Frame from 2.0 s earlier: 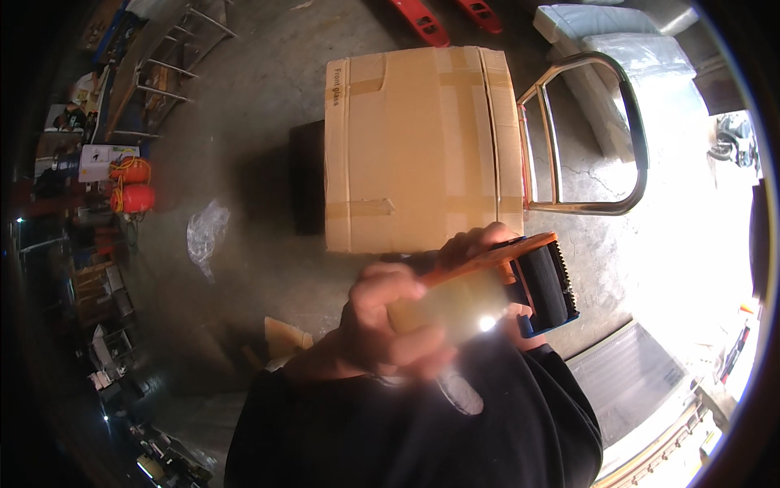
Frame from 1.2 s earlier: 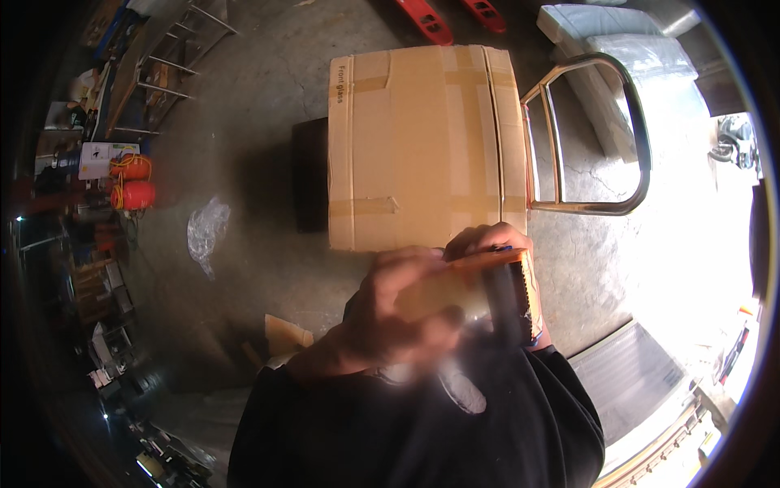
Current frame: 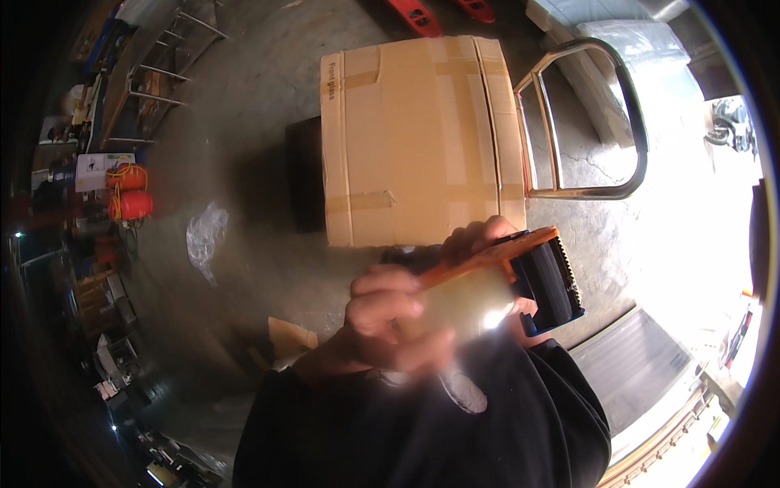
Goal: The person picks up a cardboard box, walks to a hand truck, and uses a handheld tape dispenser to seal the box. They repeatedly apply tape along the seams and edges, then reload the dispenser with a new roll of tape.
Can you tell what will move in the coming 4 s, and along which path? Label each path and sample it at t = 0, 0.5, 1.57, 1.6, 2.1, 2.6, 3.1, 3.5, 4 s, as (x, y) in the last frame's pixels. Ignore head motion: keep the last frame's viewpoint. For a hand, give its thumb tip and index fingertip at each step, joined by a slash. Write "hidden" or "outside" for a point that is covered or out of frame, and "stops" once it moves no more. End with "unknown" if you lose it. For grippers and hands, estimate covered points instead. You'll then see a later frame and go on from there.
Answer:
orange and blue tape dispenser with clear tape roll: (490, 290) (489, 273) (470, 285) (470, 285) (467, 291) (462, 296) (458, 296) (461, 292) (475, 270)
left hand: (456, 342)/(451, 346) (456, 328)/(453, 326) (445, 317)/(454, 298) (442, 316)/(453, 298) (443, 320)/(446, 302) (441, 325)/(447, 303) (438, 325)/(436, 294) (441, 326)/(434, 289) (436, 317)/(418, 290)
right hand: (518, 277)/(481, 245) (507, 282)/(475, 231) (474, 262)/(472, 237) (473, 263)/(471, 238) (471, 268)/(464, 247) (468, 272)/(459, 251) (461, 275)/(452, 254) (464, 264)/(454, 251) (467, 261)/(455, 249)

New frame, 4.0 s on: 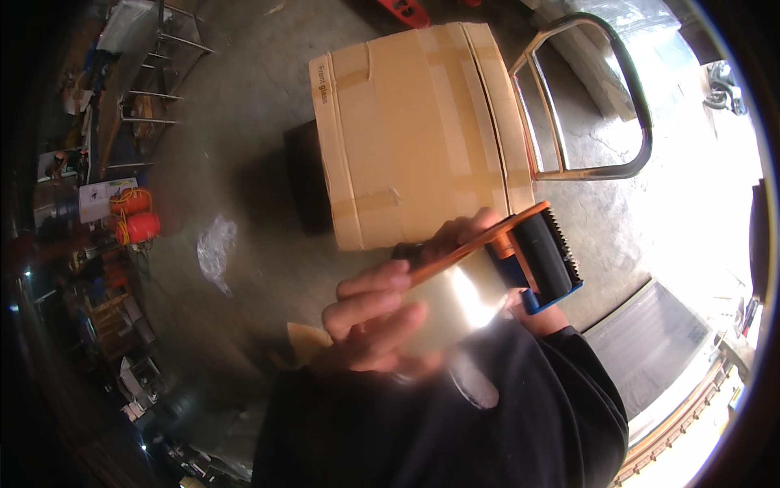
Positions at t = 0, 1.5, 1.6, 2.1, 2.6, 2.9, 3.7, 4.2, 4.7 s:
orange and blue tape dispenser with clear tape roll: (485, 278) (488, 262) (490, 263) (488, 265) (485, 265) stops
left hand: (450, 331)/(429, 309) (486, 346)/(440, 302) (484, 348)/(439, 305) (472, 350)/(435, 308) (466, 351)/(427, 308) (462, 347)/(423, 305) (437, 347)/(411, 308) (436, 339)/(416, 302) (432, 333)/(417, 296)
right hand: (477, 268)/(464, 255) (487, 261)/(473, 244) (489, 260)/(472, 240) (490, 261)/(469, 242) (484, 255)/(467, 251) (487, 253)/(467, 245) (487, 255)/(469, 231) (481, 259)/(467, 229) (496, 260)/(473, 231)

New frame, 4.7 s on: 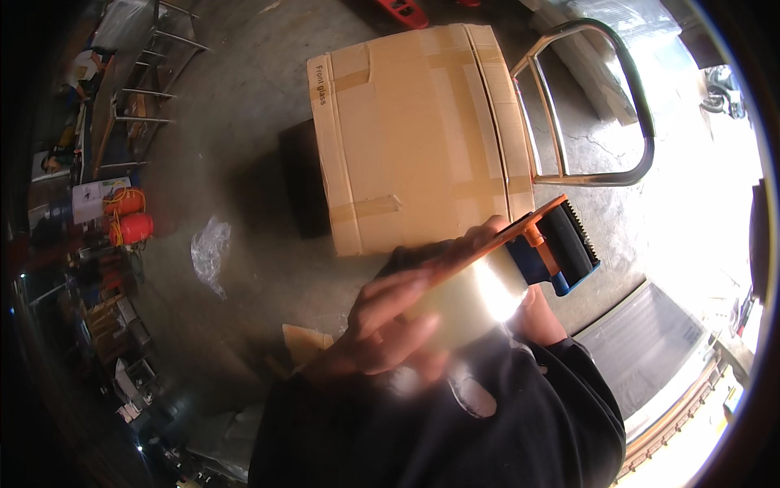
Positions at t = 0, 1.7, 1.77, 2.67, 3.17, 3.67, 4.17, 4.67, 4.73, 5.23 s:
orange and blue tape dispenser with clear tape roll: (495, 278) (495, 304) (497, 302) (450, 298) (443, 305) (439, 309) (443, 314) (456, 321) (456, 318) (440, 314)
left hand: (444, 352)/(432, 318) (441, 374)/(425, 341) (444, 376)/(426, 336) (461, 343)/(448, 280) (468, 348)/(441, 301) (463, 346)/(442, 317) (465, 358)/(430, 320) (462, 340)/(441, 258) (462, 335)/(432, 254) (424, 327)/(428, 271)
right hand: (506, 275)/(483, 246) (511, 308)/(484, 261) (506, 304)/(480, 252) (578, 265)/(561, 216) (474, 340)/(461, 305) (468, 337)/(463, 324) (468, 322)/(463, 317) (475, 290)/(476, 278) (478, 283)/(476, 271) (446, 262)/(443, 256)

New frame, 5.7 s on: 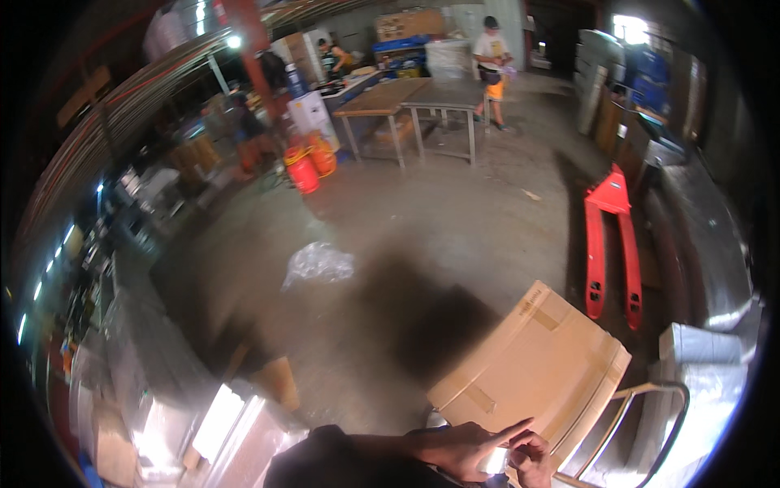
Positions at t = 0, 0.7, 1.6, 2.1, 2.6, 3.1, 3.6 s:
orange and blue tape dispenser with clear tape roll: (495, 461) outside outside outside outside outside outside
left hand: (510, 476)/(548, 436) outside/(567, 472) outside/(569, 485) outside outside/(570, 478) outside/(574, 474) outside/(569, 470)
right hand: (512, 448)/(511, 445) outside outside outside outside outside outside

